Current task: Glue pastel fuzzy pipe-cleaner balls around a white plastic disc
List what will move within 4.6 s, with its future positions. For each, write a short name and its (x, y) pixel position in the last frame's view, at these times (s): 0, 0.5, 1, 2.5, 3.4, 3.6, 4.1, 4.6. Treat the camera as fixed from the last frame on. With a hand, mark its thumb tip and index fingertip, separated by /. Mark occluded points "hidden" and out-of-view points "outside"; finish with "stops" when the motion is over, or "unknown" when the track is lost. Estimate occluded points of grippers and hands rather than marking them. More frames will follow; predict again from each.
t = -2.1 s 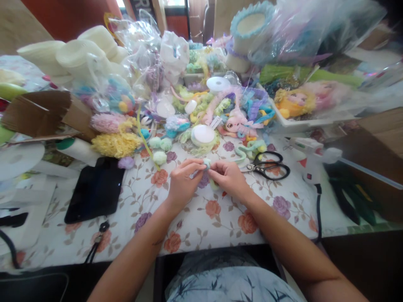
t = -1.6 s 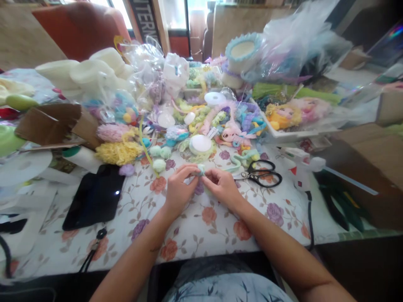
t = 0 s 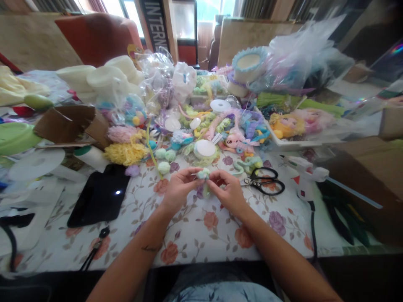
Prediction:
pastel blue-green fuzzy pipe-cleaner ball with tail: (203, 174) (203, 176) (205, 178) (206, 174) (196, 170) (182, 161) (199, 173) (202, 176)
left hand: (205, 180)/(203, 170) (202, 173)/(201, 171) (203, 175)/(204, 173) (203, 173)/(199, 167) (199, 172)/(196, 163) (184, 163)/(181, 156) (201, 177)/(198, 166) (205, 176)/(203, 168)
right hand: (208, 181)/(209, 182) (208, 178)/(209, 182) (209, 177)/(211, 180) (206, 181)/(211, 184) (205, 184)/(209, 184) (220, 176)/(220, 176) (219, 176)/(218, 172) (210, 180)/(210, 181)

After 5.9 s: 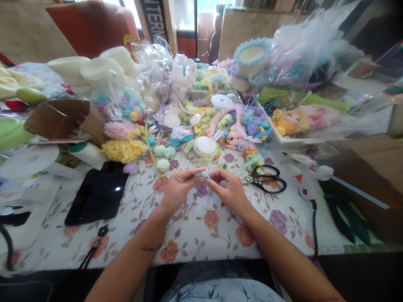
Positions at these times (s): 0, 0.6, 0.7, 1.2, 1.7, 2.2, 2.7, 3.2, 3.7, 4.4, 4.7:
pastel blue-green fuzzy pipe-cleaner ball with tail: (205, 174) (205, 174) (205, 174) (204, 172) (204, 173) (197, 168) (192, 164) (187, 161) (186, 161) (191, 163) (191, 163)
white hot glue gun with red trigger: (309, 171) (309, 171) (309, 171) (309, 171) (309, 171) (309, 171) (309, 171) (279, 171) (238, 172) (229, 181) (229, 181)
left hand: (205, 177)/(205, 168) (206, 175)/(204, 170) (206, 174)/(204, 171) (207, 175)/(206, 168) (206, 176)/(206, 169) (197, 169)/(197, 165) (193, 166)/(193, 160) (188, 163)/(184, 158) (186, 162)/(184, 158) (190, 165)/(189, 160) (190, 165)/(188, 160)
right hand: (207, 179)/(209, 181) (209, 178)/(210, 182) (209, 178)/(210, 181) (208, 179)/(210, 181) (210, 180)/(211, 181) (212, 179)/(211, 172) (308, 193)/(333, 191) unknown

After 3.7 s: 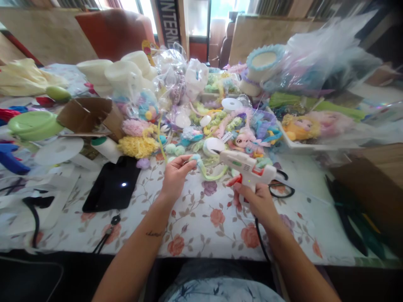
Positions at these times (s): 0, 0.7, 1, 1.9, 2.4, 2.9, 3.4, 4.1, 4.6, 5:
white hot glue gun with red trigger: (250, 170) (239, 179) (239, 180) (241, 180) (238, 180) (240, 180) (240, 180) (239, 181) (240, 180) (270, 180)
right hand: (235, 184)/(233, 187) (227, 192)/(228, 199) (227, 193)/(228, 200) (228, 192)/(230, 199) (227, 193)/(228, 201) (228, 192)/(229, 199) (227, 193)/(229, 201) (227, 193)/(229, 201) (227, 191)/(224, 190) (255, 189)/(248, 189)

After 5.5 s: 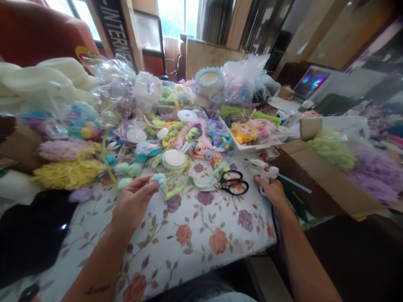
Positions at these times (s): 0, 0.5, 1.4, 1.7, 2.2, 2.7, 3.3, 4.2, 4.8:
pastel blue-green fuzzy pipe-cleaner ball with tail: (159, 180) (159, 179) (161, 181) (162, 182) (165, 187) (166, 186) (166, 188) (168, 189) (170, 191)
left hand: (157, 181)/(153, 176) (158, 181)/(155, 176) (162, 183)/(160, 178) (163, 185)/(161, 179) (165, 187)/(165, 182) (167, 188)/(166, 181) (168, 189)/(167, 182) (169, 191)/(170, 185) (171, 192)/(171, 186)
right hand: (257, 176)/(258, 180) (245, 194)/(245, 194) (171, 189)/(168, 185) (174, 190)/(167, 187) (174, 191)/(171, 192) (166, 195)/(172, 189) (171, 192)/(177, 197) (174, 193)/(175, 194) (174, 194)/(175, 195)

